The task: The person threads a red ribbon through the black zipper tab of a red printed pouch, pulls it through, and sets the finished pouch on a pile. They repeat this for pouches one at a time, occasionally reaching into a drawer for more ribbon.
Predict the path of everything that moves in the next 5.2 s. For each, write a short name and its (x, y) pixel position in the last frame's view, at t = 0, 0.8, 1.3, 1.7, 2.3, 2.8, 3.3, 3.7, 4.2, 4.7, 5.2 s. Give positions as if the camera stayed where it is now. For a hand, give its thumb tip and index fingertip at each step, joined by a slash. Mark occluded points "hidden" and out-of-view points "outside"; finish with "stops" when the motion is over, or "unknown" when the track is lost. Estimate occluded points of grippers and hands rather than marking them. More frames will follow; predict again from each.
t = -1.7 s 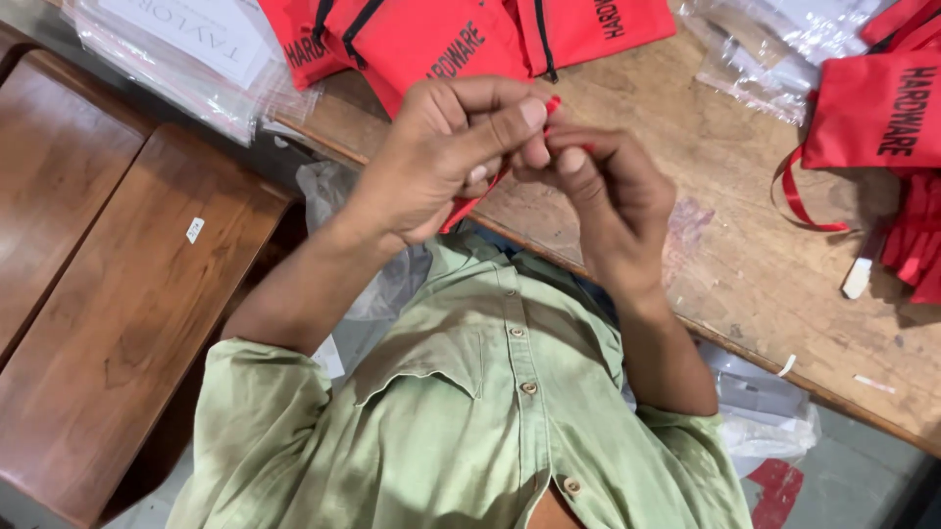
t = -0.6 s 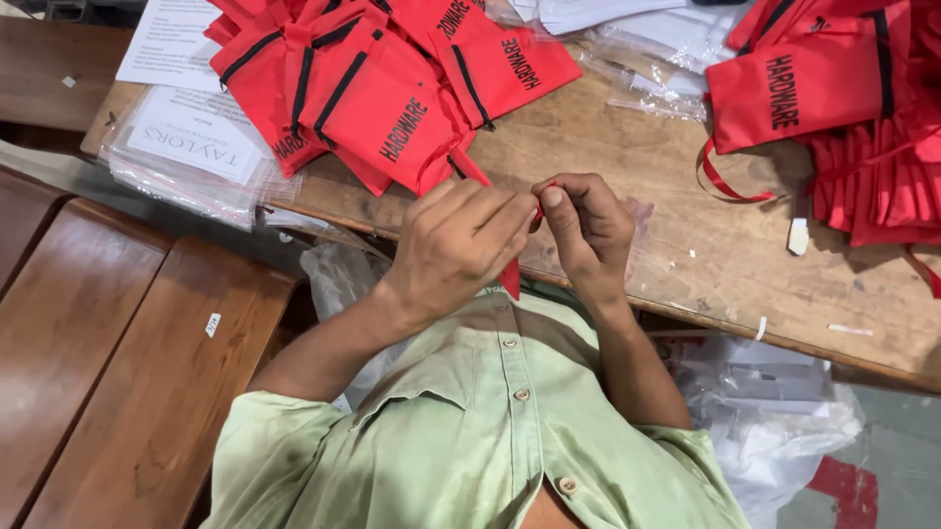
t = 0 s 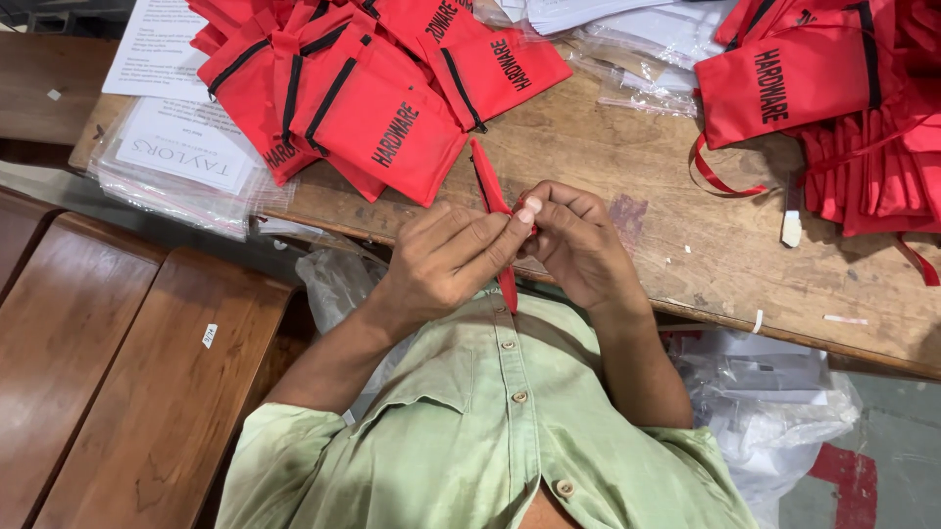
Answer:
red HARDWARE pouch with ribbon: (494, 206) (487, 199) (494, 197) (460, 185) (501, 210) (483, 200) (479, 199) (478, 198) (500, 215) (508, 205) (501, 201)
left hand: (511, 246)/(526, 209) (499, 216)/(514, 228) (506, 227)/(503, 217) (479, 199)/(505, 199) (492, 232)/(486, 220) (501, 226)/(513, 217) (502, 233)/(497, 214) (502, 244)/(501, 213) (515, 262)/(528, 229) (513, 229)/(523, 228) (510, 231)/(526, 230)
right hand: (539, 201)/(528, 213) (519, 222)/(548, 204) (574, 217)/(581, 215) (513, 255)/(508, 236) (571, 209)/(563, 208) (532, 237)/(528, 222) (527, 217)/(522, 207) (532, 215)/(525, 205) (537, 229)/(530, 232) (515, 243)/(528, 223) (540, 235)/(541, 225)

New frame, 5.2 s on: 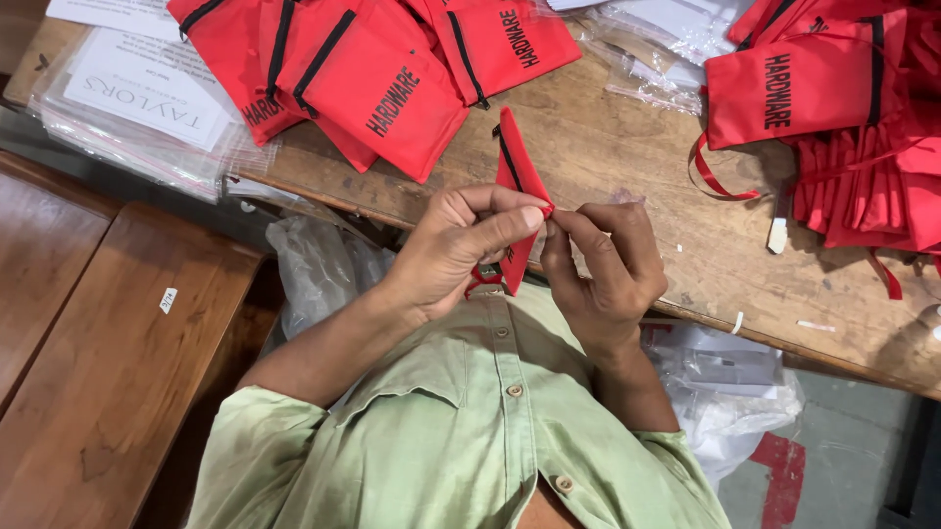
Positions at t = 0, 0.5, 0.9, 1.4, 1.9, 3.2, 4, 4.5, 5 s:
red HARDWARE pouch with ribbon: (520, 184) (514, 203) (506, 174) (934, 127) hidden hidden outside outside hidden
left hand: (528, 216)/(542, 216) (522, 205)/(530, 203) (525, 211)/(524, 205) (529, 223)/(530, 215) (503, 223)/(504, 221) (438, 175)/(437, 164) (473, 167)/(478, 151) (478, 167)/(479, 153) (489, 178)/(490, 163)
right hand: (557, 222)/(563, 213) (572, 237)/(572, 240) (524, 263)/(547, 219) outside unknown

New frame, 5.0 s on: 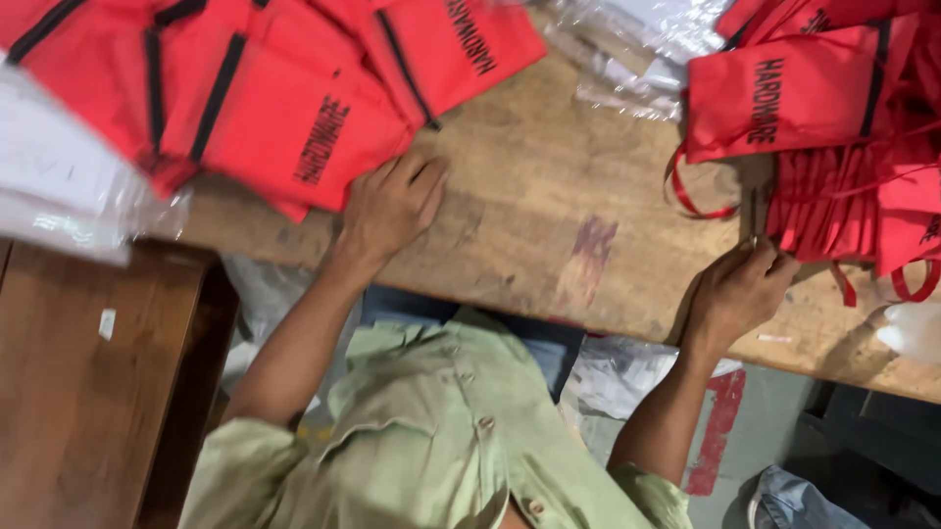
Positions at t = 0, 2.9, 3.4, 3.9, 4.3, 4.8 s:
red ribbon spool: hidden (119, 248) (62, 280) outside (350, 293) (385, 296)
left hand: (439, 182)/(439, 165) (32, 370)/(5, 365) (143, 246)/(75, 226) (18, 302)/outside (367, 280)/(371, 246) (435, 284)/(424, 257)

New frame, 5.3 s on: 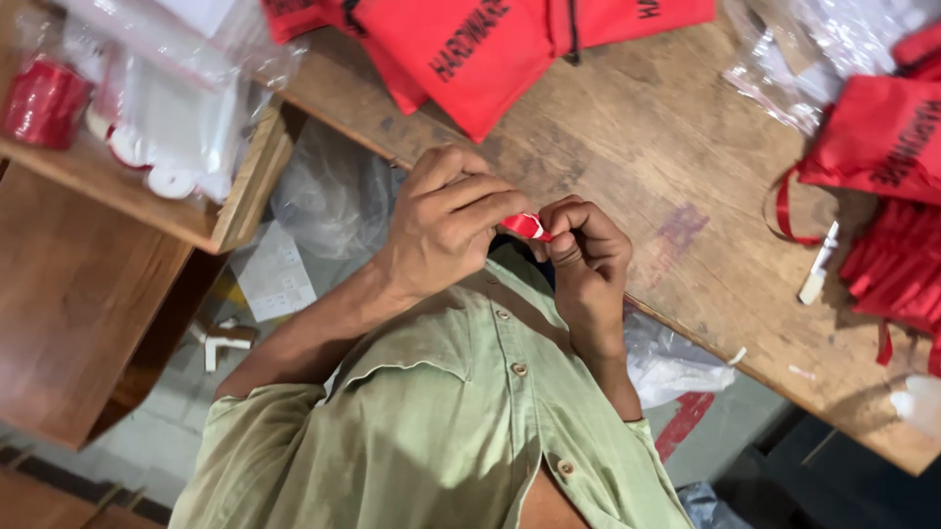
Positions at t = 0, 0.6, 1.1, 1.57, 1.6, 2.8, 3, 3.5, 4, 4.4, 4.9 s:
red HARDWARE zipper pouch: (632, 18) (632, 18) (632, 18) (632, 18) (632, 18) (632, 18) outside (544, 190) (544, 119) (562, 131) (563, 137)
red ribbon spool: (520, 225) (82, 200) (4, 232) (4, 232) (4, 232) hidden hidden hidden hidden hidden hidden
length of red ribbon: hidden (346, 204) (324, 193) (367, 231) (374, 238) (493, 211) (478, 217) hidden hidden hidden hidden
left hand: (497, 211)/(518, 198) (128, 183)/(137, 151) (140, 234)/(102, 209) (197, 230)/(187, 217) (204, 220)/(197, 208) (484, 212)/(487, 209) (468, 219)/(472, 215) (503, 223)/(503, 207) (489, 209)/(488, 182) (513, 218)/(517, 177) (521, 218)/(519, 192)
right hand: (551, 229)/(546, 237) (551, 224)/(544, 231) (479, 202)/(481, 207) (511, 206)/(513, 214) (511, 207)/(513, 213) (543, 94)/(568, 50) (542, 45)/(549, 31) (637, 224)/(650, 205) (552, 240)/(554, 209) (538, 240)/(532, 219) (536, 249)/(534, 235)

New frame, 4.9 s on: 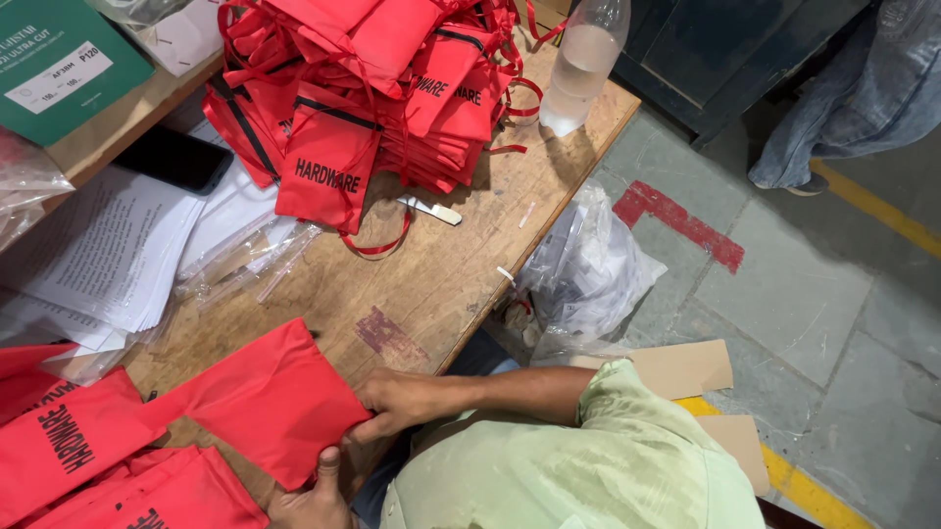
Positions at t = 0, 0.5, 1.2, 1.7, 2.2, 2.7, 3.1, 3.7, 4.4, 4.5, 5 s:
red HARDWARE zipper pouch: (272, 401) (273, 389) (279, 408) (303, 374) (254, 355) (283, 357) (283, 357) (287, 349) (287, 356) (294, 359) (287, 365)
length of red ribbon: hidden hidden hidden hidden (308, 489) (347, 456) (376, 434) (400, 413) (372, 402) (374, 407) (359, 402)
left hand: (335, 440)/(318, 432) (309, 461)/(302, 449) (349, 453)/(323, 437) (344, 441)/(329, 429) (311, 452)/(292, 452) (310, 458)/(315, 445) (333, 433)/(335, 425) (346, 396)/(325, 378) (360, 414)/(355, 404) (359, 414)/(348, 406) (351, 430)/(333, 406)
right hand: (352, 443)/(350, 433) (346, 441)/(334, 436) (356, 448)/(347, 451) (352, 366)/(323, 302) (277, 316)/(270, 313) (396, 338)/(362, 338) (386, 428)/(367, 418) (407, 370)/(408, 377) (348, 332)/(350, 344) (348, 335)/(351, 345) (342, 336)/(340, 351)

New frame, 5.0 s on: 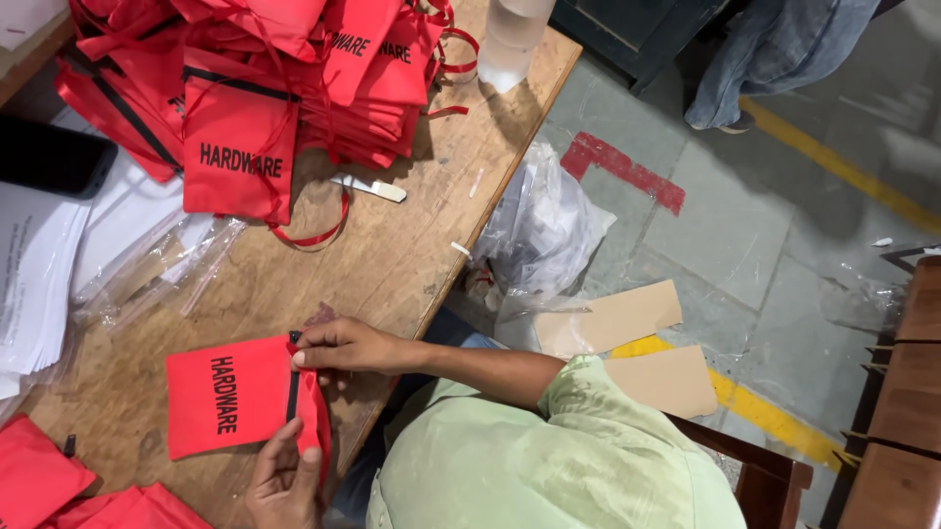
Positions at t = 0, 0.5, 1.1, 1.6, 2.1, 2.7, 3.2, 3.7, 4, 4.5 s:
red HARDWARE zipper pouch: (240, 394) (246, 391) (249, 385) (236, 382) (252, 389) (254, 390) (258, 390) (258, 390) (252, 391) (261, 382)
length of red ribbon: (324, 426) (330, 440) (329, 455) (318, 460) (338, 504) (350, 479) (354, 476) (336, 497) (342, 425) (371, 474)
left hand: (317, 449)/(296, 425) (314, 454)/(305, 433) (316, 452)/(308, 431) (312, 441)/(305, 429) (311, 424)/(316, 413) (316, 425)/(319, 413) (323, 427)/(322, 414) (328, 425)/(325, 420) (323, 424)/(318, 417) (332, 423)/(328, 411)
right hand: (299, 358)/(299, 373) (306, 359)/(304, 372) (307, 354)/(311, 369) (306, 358)/(312, 365) (353, 419)/(371, 430) (347, 421)/(369, 431) (349, 415)/(369, 426) (342, 425)/(355, 433) (348, 422)/(348, 424) (353, 404)/(364, 415)

